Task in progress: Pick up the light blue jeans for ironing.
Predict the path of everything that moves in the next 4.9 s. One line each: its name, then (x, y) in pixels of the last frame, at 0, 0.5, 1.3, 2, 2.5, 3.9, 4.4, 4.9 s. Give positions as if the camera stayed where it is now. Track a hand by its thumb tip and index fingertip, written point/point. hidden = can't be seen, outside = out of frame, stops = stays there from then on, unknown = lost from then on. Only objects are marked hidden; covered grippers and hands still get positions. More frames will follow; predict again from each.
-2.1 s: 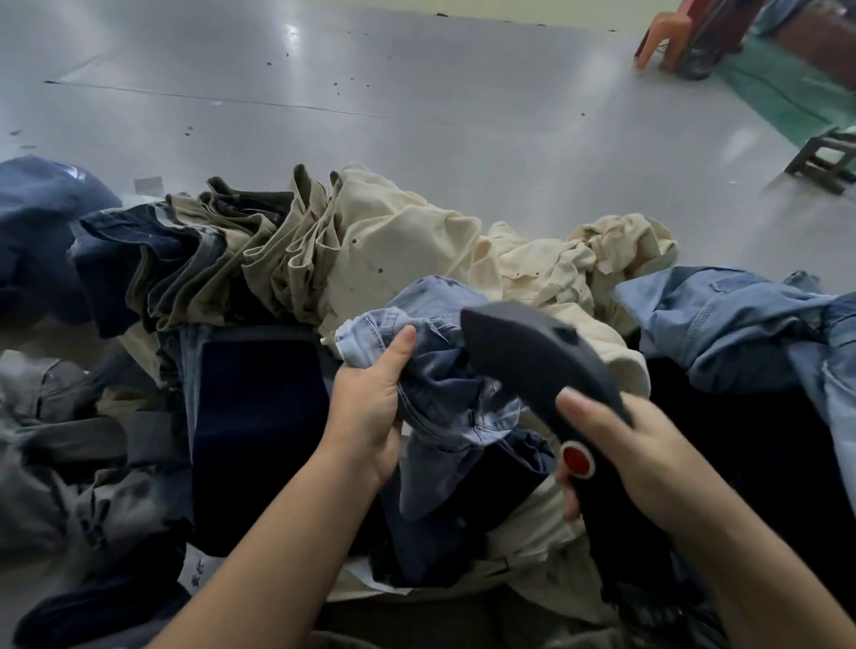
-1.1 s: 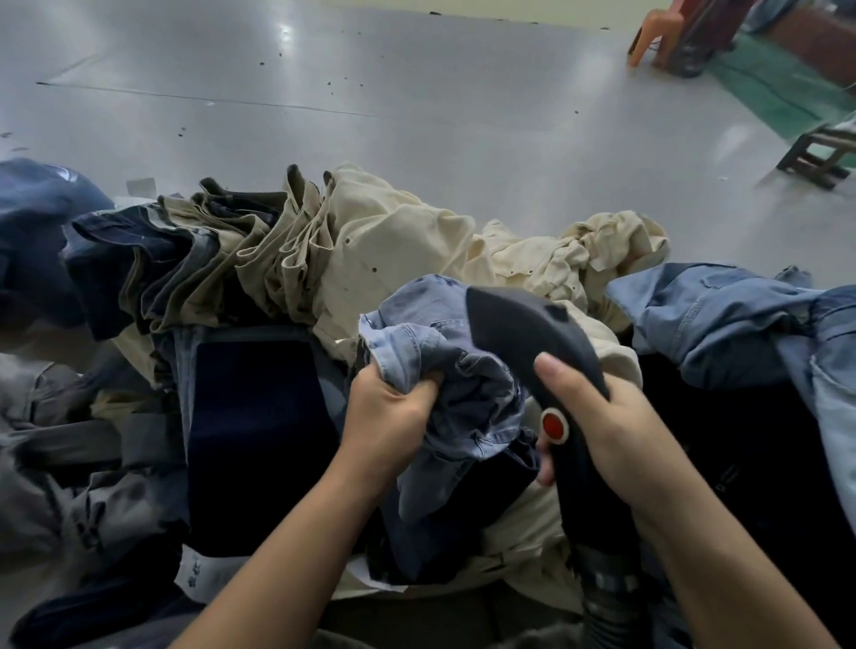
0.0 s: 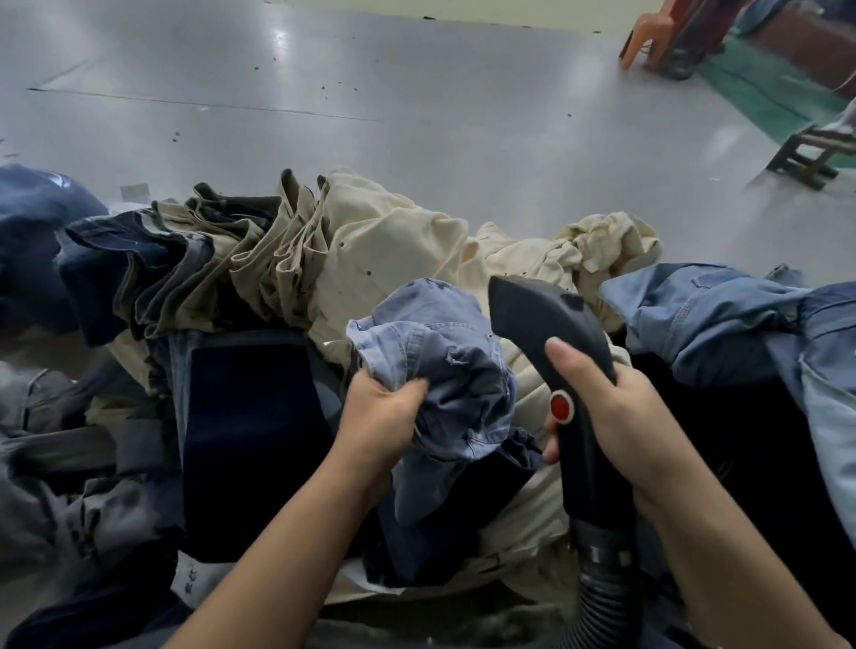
black handheld garment tool with red button and hose: (572, 381) (566, 385) (517, 443) (562, 397) (554, 406) (576, 389) (664, 365) (568, 376)
light blue jeans: (439, 381) (437, 391) (411, 337) (443, 386) (440, 391) (451, 406) (453, 356) (398, 429)
left hand: (420, 378)/(431, 354) (420, 371)/(446, 361) (426, 404)/(457, 361) (455, 424)/(480, 382) (443, 415)/(470, 375) (420, 381)/(427, 358) (412, 225)/(431, 251) (367, 395)/(323, 411)
right hand: (538, 349)/(549, 412) (531, 353)/(534, 412) (486, 432)/(488, 460) (525, 370)/(535, 433) (517, 378)/(524, 437) (536, 404)/(552, 409) (601, 389)/(597, 417) (520, 404)/(527, 401)

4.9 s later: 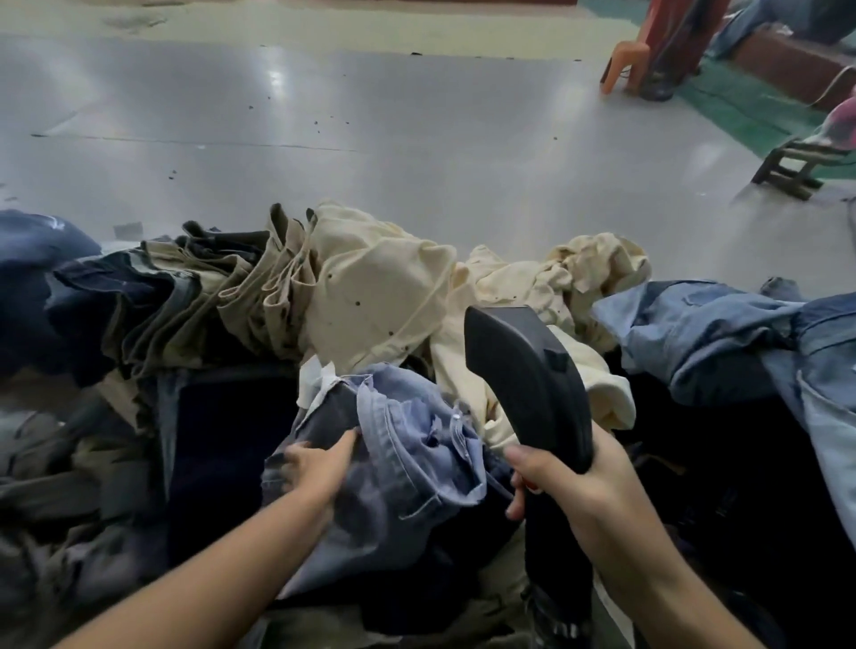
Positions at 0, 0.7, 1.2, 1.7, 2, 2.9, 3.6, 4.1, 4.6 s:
black handheld garment tool with red button and hose: (551, 422) (586, 397) (474, 430) (547, 377) (604, 360) (590, 364) (580, 362) (585, 414) (594, 405)
light blue jeans: (388, 468) (381, 438) (348, 444) (405, 450) (444, 412) (444, 431) (433, 436) (428, 449) (433, 457)
left hand: (353, 434)/(309, 452) (509, 454)/(515, 453) (446, 434)/(430, 416) (365, 410)/(365, 389) (449, 449)/(424, 396) (430, 392)/(448, 363) (451, 348)/(471, 363) (433, 378)/(456, 343) (438, 403)/(464, 368)
right hand: (501, 453)/(508, 451) (530, 426)/(535, 428) (444, 458)/(448, 420) (512, 394)/(513, 400) (567, 374)/(574, 384) (554, 381)/(567, 390) (543, 379)/(548, 390) (548, 475)/(566, 489) (550, 411)/(563, 435)

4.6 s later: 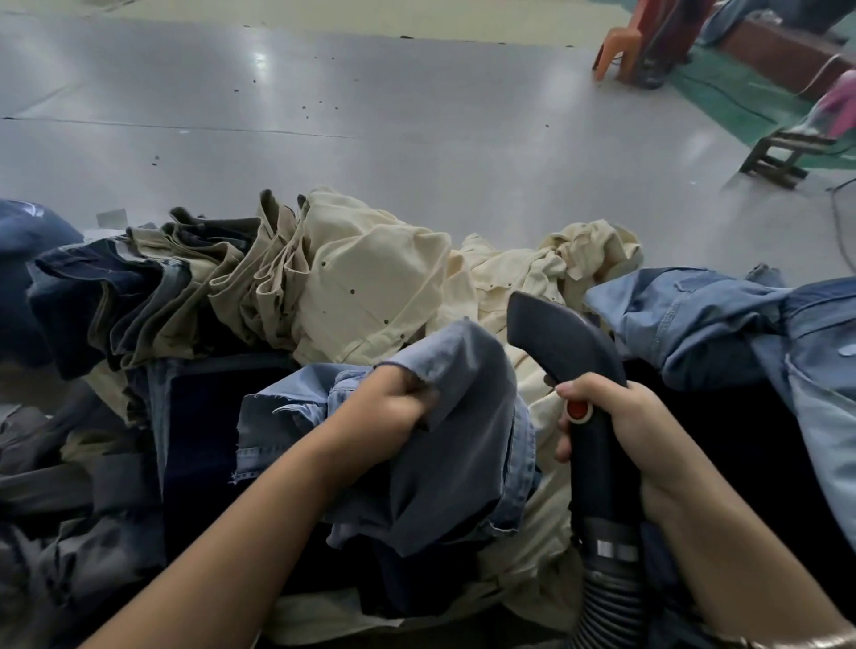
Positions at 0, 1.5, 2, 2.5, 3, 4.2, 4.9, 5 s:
black handheld garment tool with red button and hose: (594, 388) (558, 397) (493, 455) (490, 406) (486, 451) (457, 469) (553, 413) (555, 414)
light blue jeans: (435, 442) (406, 425) (395, 446) (395, 465) (406, 469) (397, 485) (399, 466) (404, 473)
left hand: (439, 389)/(465, 353) (339, 333)/(361, 355) (334, 314)/(397, 352) (361, 337)/(387, 362) (361, 327)/(406, 358) (351, 328)/(393, 365) (375, 383)/(387, 378) (373, 390)/(374, 377)
right hand: (550, 395)/(564, 418) (505, 431)/(518, 449) (468, 503)/(474, 491) (460, 441)/(469, 448) (467, 496)/(481, 482) (432, 526)/(445, 521) (514, 456)/(533, 457) (515, 451)/(535, 459)

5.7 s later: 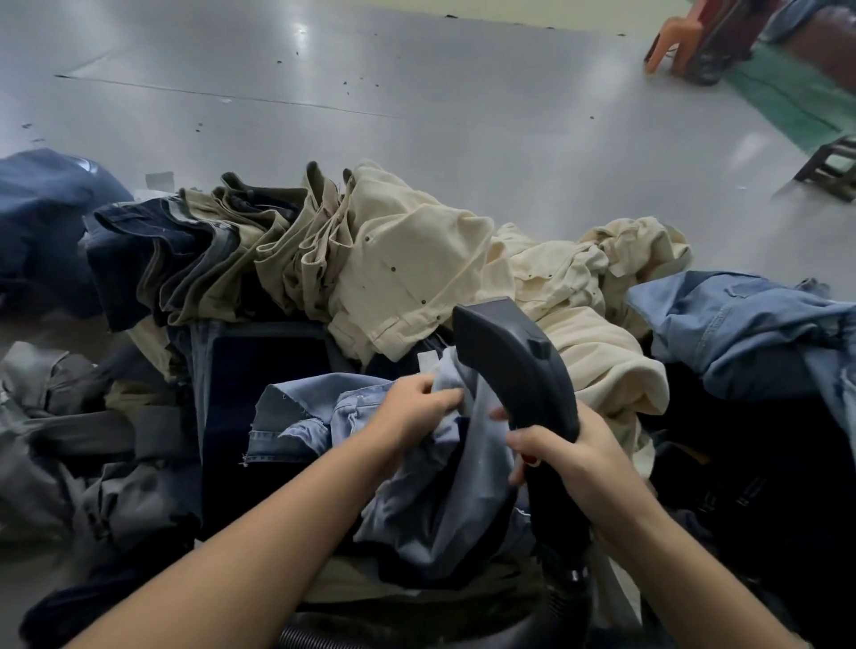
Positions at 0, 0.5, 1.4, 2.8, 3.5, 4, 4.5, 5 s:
black handheld garment tool with red button and hose: (539, 408) (586, 356) (569, 411) (601, 389) (587, 397) (622, 392) (577, 417) (514, 456)
light blue jeans: (435, 475) (453, 439) (439, 419) (452, 428) (448, 454) (443, 446) (432, 461) (424, 463)
left hand: (453, 396)/(459, 410) (461, 363)/(460, 410) (366, 298)/(428, 330) (389, 315)/(456, 336) (439, 324)/(433, 384) (443, 331)/(462, 331) (412, 418)/(397, 431) (421, 314)/(440, 341)
right hand: (505, 440)/(504, 426) (550, 374)/(549, 371) (536, 440)/(545, 438) (562, 413)/(568, 429) (545, 423)/(555, 433) (577, 416)/(586, 436) (543, 438)/(550, 441) (490, 500)/(505, 490)

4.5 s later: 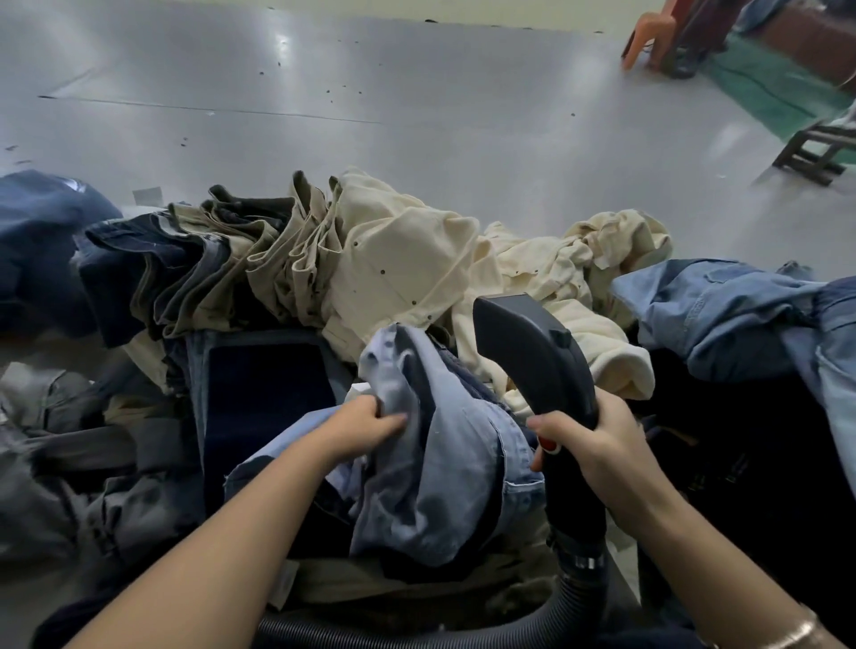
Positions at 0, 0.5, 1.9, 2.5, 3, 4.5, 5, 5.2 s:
black handheld garment tool with red button and hose: (559, 401) (501, 441) (550, 367) (568, 372) (609, 362) (582, 388) (528, 419) (601, 363)
light blue jeans: (428, 455) (418, 455) (441, 439) (447, 437) (437, 413) (426, 419) (422, 439) (449, 422)
left hand: (406, 415)/(392, 429) (409, 312)/(429, 338) (442, 352)/(459, 364) (425, 336)/(437, 347) (396, 303)/(382, 294) (403, 370)/(438, 361) (446, 402)/(439, 326) (447, 415)/(444, 345)
right hand: (528, 423)/(535, 426) (480, 484)/(495, 474) (515, 375)/(532, 395) (532, 376)/(552, 397) (574, 372)/(567, 387) (543, 425)/(553, 447) (503, 472)/(510, 474) (559, 390)/(583, 414)

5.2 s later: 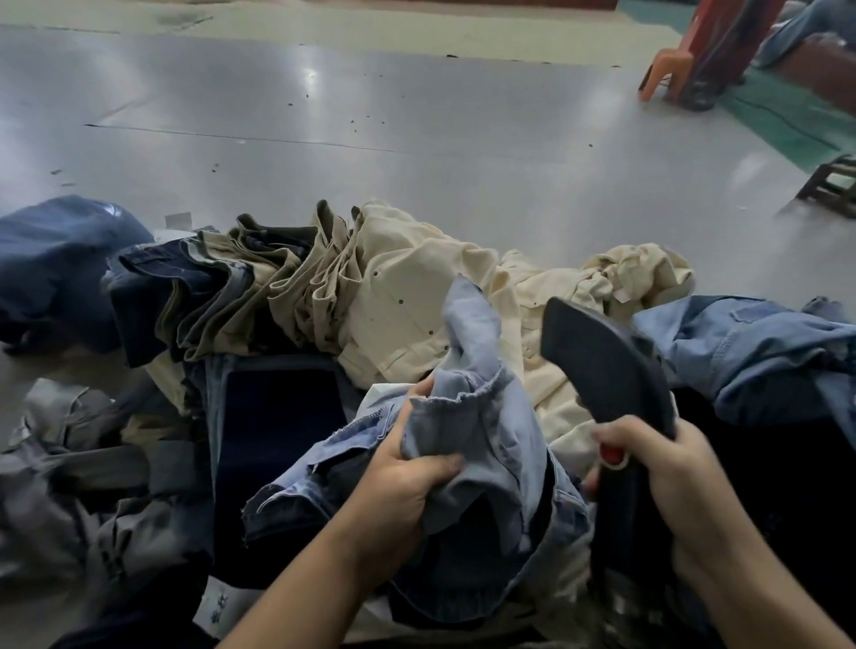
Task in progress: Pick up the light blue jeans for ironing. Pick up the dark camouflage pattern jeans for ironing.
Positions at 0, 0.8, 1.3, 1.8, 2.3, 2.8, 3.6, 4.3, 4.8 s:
black handheld garment tool with red button and hose: (629, 415) (603, 432) (612, 406) outside (786, 412) (580, 437) (595, 404) (665, 405) (638, 406)
light blue jeans: (468, 468) (436, 447) (466, 418) hidden outside hidden hidden hidden hidden
dark blue jeans with brown waist patch: (461, 622) (461, 622) (461, 622) (461, 622) (461, 622) (461, 622) (490, 458) (535, 366) (498, 382)
left hand: (466, 462)/(463, 385) (348, 392)/(295, 397) (467, 419)/(473, 420) outside (681, 473)/(691, 476) (500, 485)/(444, 448) (471, 453)/(469, 442) (486, 444)/(484, 432) (450, 419)/(441, 437)
right hand: (583, 440)/(610, 469) (565, 442)/(574, 449) (561, 422)/(576, 416) outside (736, 402)/(758, 422) (545, 442)/(565, 460) (556, 416)/(579, 433) (622, 416)/(626, 435) (582, 416)/(605, 434)

